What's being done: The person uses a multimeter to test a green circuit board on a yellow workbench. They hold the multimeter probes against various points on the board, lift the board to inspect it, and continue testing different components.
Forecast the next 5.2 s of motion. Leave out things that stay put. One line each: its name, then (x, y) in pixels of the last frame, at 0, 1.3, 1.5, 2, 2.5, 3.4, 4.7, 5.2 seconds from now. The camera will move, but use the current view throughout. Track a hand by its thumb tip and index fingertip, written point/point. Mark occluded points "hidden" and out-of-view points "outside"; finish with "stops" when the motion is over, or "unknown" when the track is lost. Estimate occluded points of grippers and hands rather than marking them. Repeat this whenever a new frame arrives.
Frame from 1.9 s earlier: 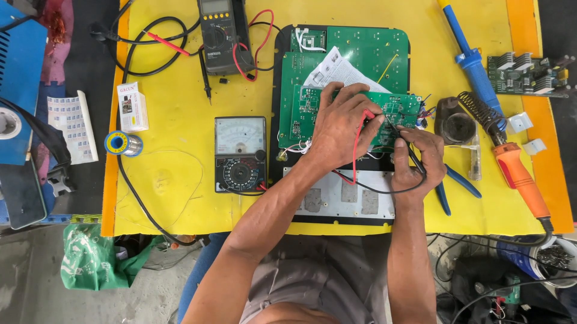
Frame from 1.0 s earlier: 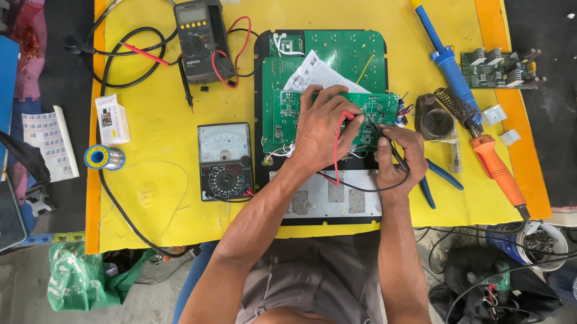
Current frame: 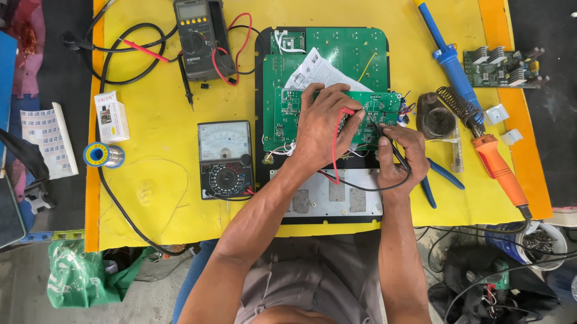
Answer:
right hand: (383, 136)/(389, 134) (383, 135)/(388, 134) (383, 135)/(388, 134) (385, 132)/(391, 123) (382, 128)/(385, 118) (388, 139)/(391, 139) stops

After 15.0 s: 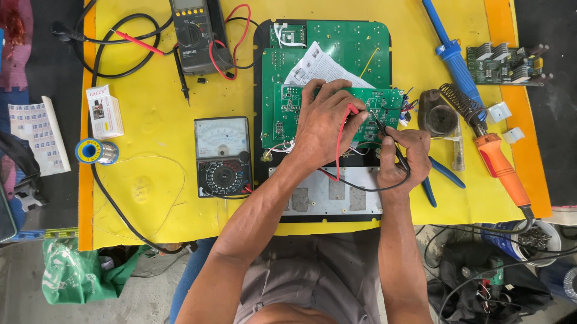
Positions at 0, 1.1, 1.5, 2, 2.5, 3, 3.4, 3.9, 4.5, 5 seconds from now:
left hand: (366, 112)/(363, 111) (366, 111)/(362, 111) (364, 111)/(361, 112) (365, 111)/(363, 110) (370, 106)/(372, 100) (375, 105)/(378, 94) stops

